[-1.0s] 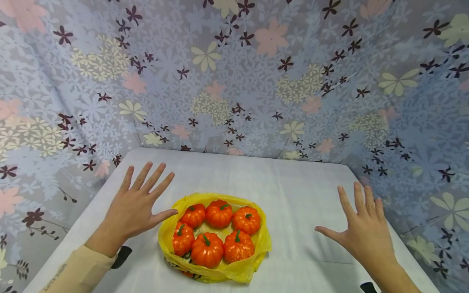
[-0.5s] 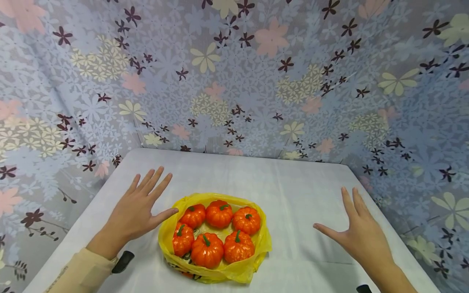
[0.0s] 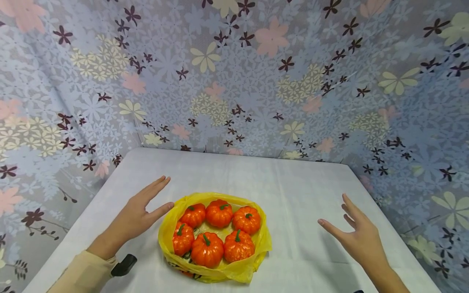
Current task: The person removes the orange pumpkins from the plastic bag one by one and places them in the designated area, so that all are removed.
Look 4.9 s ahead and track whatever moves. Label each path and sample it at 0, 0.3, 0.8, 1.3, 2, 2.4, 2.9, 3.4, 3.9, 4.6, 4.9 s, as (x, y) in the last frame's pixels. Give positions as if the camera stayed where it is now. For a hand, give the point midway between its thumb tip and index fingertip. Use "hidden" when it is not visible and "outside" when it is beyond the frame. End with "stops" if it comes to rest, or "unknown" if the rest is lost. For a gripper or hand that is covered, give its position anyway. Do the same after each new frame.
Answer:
left hand: (179, 191) (181, 196) (183, 206) (183, 214) unknown
right hand: (336, 204) (331, 207) (315, 213) (299, 218) (281, 225) (272, 226) (257, 231) (248, 237) (245, 243) stops

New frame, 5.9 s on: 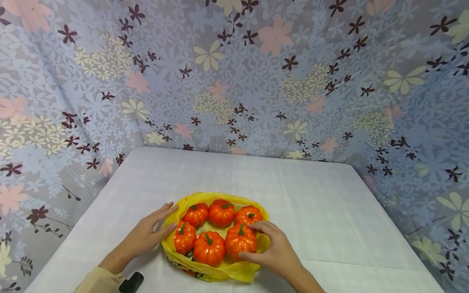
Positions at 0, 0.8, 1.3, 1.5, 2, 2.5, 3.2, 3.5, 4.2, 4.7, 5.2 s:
small orange pumpkin: (241, 242) (251, 229) (265, 223) (272, 221) (295, 216) (315, 218) (336, 222) (342, 225) (344, 227) stops
right hand: (248, 239) (259, 227) (272, 220) (280, 218) (303, 214) (323, 215) (344, 219) (351, 221) (354, 224) (361, 218) (360, 215)

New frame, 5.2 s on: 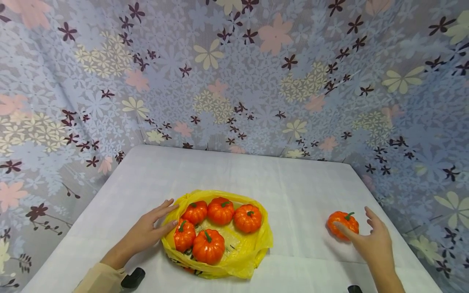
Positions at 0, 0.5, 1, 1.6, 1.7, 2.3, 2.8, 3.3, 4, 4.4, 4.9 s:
right hand: (358, 213) (344, 209) (324, 208) (295, 210) (290, 210) (267, 214) (259, 218) (256, 217) (255, 217) (256, 217) (258, 215)

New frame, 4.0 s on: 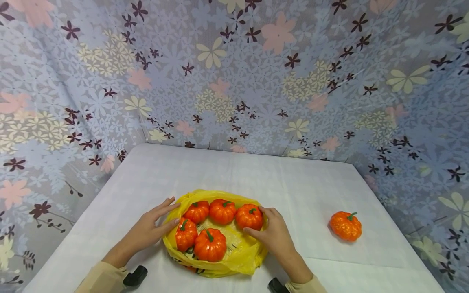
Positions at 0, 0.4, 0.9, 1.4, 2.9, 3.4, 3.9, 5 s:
small orange pumpkin: (249, 218) (251, 218) (253, 215) (258, 210) (302, 208) (313, 213) (317, 216) (317, 222)
right hand: (257, 217) (258, 216) (260, 214) (267, 209) (310, 207) (321, 211) (325, 215) (324, 222)

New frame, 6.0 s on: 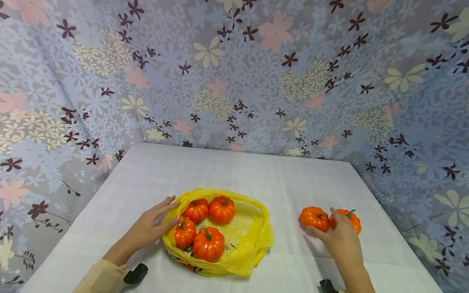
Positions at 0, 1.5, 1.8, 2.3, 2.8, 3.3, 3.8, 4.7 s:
right hand: (323, 217) (283, 212) (274, 214) (258, 215) (242, 223) (227, 231) (217, 234) (214, 236)

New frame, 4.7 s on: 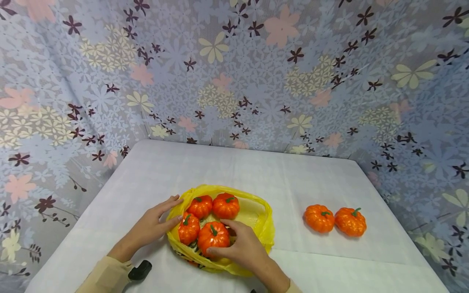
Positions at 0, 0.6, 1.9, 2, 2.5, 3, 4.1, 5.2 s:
small orange pumpkin: (214, 238) (219, 228) (277, 204) (283, 205) (292, 209) (294, 213) (292, 215) (291, 216)
right hand: (219, 233) (224, 223) (285, 201) (290, 201) (301, 205) (302, 209) (300, 213) (277, 204)

